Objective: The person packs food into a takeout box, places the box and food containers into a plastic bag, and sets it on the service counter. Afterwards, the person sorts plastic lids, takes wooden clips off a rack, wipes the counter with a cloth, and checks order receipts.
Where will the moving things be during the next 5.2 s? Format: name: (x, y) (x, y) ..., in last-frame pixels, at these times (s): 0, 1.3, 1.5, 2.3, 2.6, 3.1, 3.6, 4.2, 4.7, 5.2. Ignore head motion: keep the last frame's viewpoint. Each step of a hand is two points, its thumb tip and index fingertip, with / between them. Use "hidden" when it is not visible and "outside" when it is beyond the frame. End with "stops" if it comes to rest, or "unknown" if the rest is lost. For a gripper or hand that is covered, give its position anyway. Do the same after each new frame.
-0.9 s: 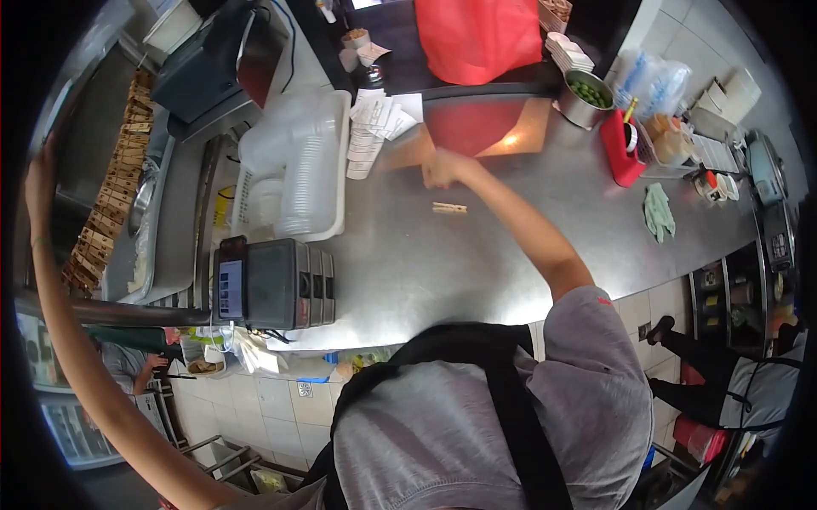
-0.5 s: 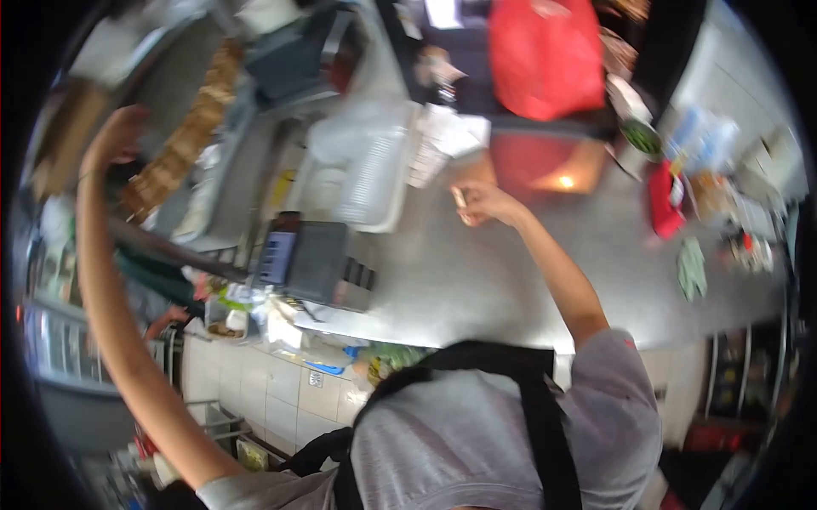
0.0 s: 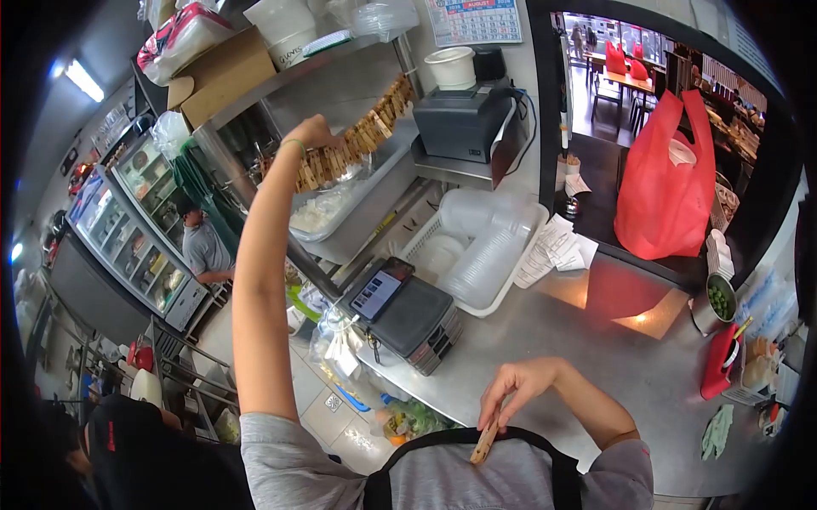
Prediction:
wooden clothespin: (485, 441) (354, 153) hidden hidden hidden hidden hidden hidden hidden hidden
light green cloth: (717, 431) (717, 431) (717, 431) (717, 431) (720, 433) (643, 449) hidden (739, 444) (720, 445) (720, 445)
left hand: (337, 138)/(324, 133) (338, 148)/(341, 141) (338, 151)/(340, 139) (579, 433)/(590, 412) (551, 479)/(559, 465) outside outside/(685, 509) unknown
right hand: (502, 416)/(486, 420) (361, 155)/(357, 158) (360, 155)/(356, 158) (673, 320)/(659, 322) (713, 417)/(727, 414) (646, 466)/(647, 453) unknown

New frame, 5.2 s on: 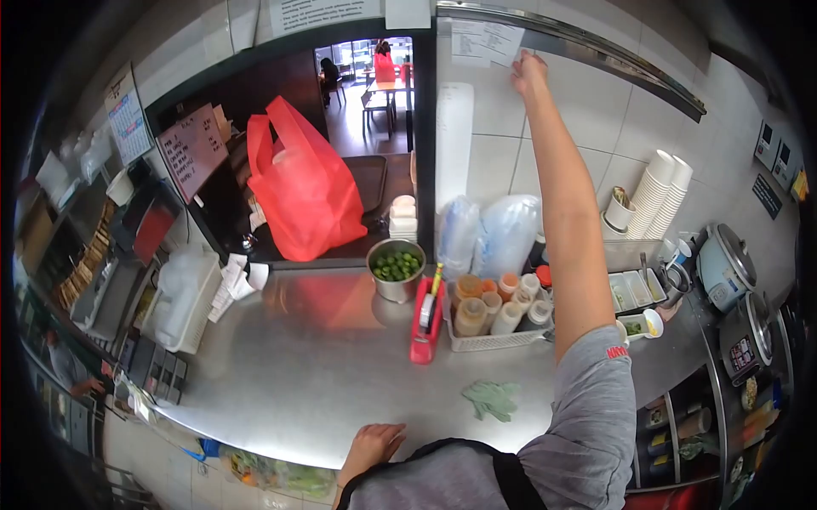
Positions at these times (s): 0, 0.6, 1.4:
white paper order receipts: (485, 45) (474, 38) (220, 263)
left hand: (403, 435)/(403, 424) (345, 389)/(350, 373) (221, 271)/(219, 263)
right hand: (519, 44)/(520, 49) (481, 37)/(486, 37) (293, 352)/(294, 338)

